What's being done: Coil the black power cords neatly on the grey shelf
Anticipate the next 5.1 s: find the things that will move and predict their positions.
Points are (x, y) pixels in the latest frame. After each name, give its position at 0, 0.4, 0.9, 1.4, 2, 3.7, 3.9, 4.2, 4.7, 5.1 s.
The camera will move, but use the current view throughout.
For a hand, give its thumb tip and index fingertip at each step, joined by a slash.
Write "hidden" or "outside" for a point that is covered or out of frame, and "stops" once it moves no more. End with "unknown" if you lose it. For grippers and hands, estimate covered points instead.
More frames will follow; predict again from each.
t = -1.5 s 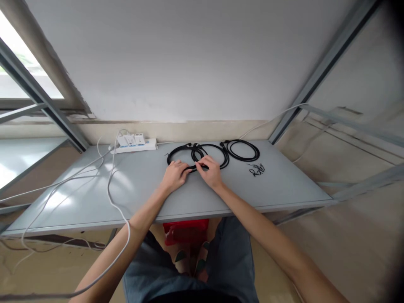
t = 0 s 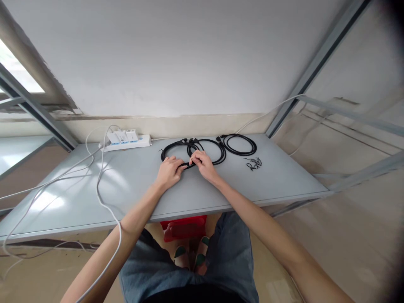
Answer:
left hand: (185, 165)/(183, 170) (183, 164)/(183, 166) (184, 164)/(183, 168) (184, 165)/(183, 169) (185, 164)/(183, 170) (185, 164)/(185, 167) (185, 164)/(183, 168) (183, 163)/(183, 167) (177, 163)/(178, 166) (179, 163)/(180, 165)

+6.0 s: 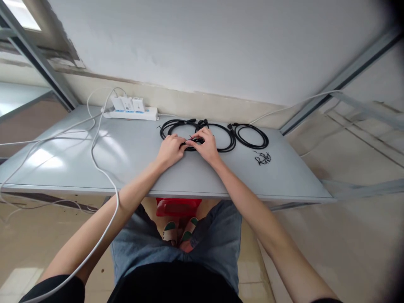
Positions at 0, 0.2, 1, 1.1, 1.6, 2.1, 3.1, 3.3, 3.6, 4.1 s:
left hand: (187, 144)/(186, 148) (188, 145)/(186, 148) (188, 144)/(187, 144) (188, 144)/(188, 144) (188, 144)/(187, 144) (188, 145)/(187, 147) (187, 144)/(186, 146) (187, 144)/(187, 146) (192, 143)/(192, 143) (194, 140)/(195, 139)
right hand: (185, 140)/(191, 140) (185, 139)/(192, 141) (193, 133)/(195, 136) (193, 133)/(195, 139) (194, 134)/(198, 141) (195, 137)/(197, 143) (193, 134)/(196, 140) (191, 134)/(193, 140) (193, 136)/(190, 139) (196, 134)/(196, 137)

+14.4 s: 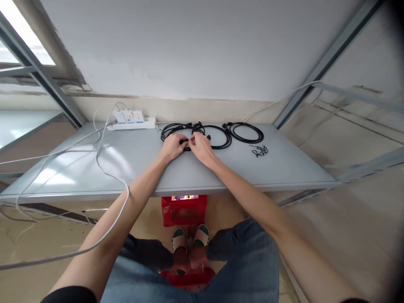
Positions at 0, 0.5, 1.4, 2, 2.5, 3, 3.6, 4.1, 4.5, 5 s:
right hand: (190, 140)/(189, 141) (192, 139)/(189, 140) (192, 140)/(193, 146) (193, 142)/(194, 146) (194, 139)/(194, 142) (192, 144)/(193, 145) (198, 144)/(199, 149) (195, 121)/(195, 128) (195, 140)/(195, 138) (194, 144)/(194, 141)

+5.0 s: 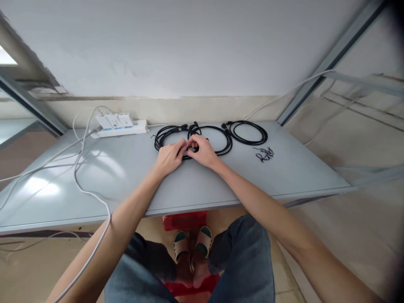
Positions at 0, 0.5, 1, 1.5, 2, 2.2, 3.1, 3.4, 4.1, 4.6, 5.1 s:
coiled black power cord: (172, 138) (173, 138) (172, 138) (171, 138) (150, 119) (122, 102) (155, 109) (164, 111) (169, 121) (173, 125) (170, 131)
left hand: (186, 149)/(187, 150) (184, 146)/(184, 148) (180, 140)/(177, 142) (179, 138)/(175, 135) (128, 123)/(135, 129) (104, 117)/(115, 122) (135, 114)/(137, 121) (140, 109)/(144, 124) (148, 123)/(148, 129) (151, 120)/(154, 126) (160, 127)/(144, 115)
right hand: (190, 151)/(190, 148) (190, 150)/(189, 150) (184, 150)/(184, 152) (186, 146)/(187, 150) (267, 141)/(263, 147) (277, 152)/(273, 159) (182, 143)/(180, 148) (193, 139)/(184, 138) (184, 141)/(176, 131) (182, 143)/(187, 151) (192, 139)/(195, 146)

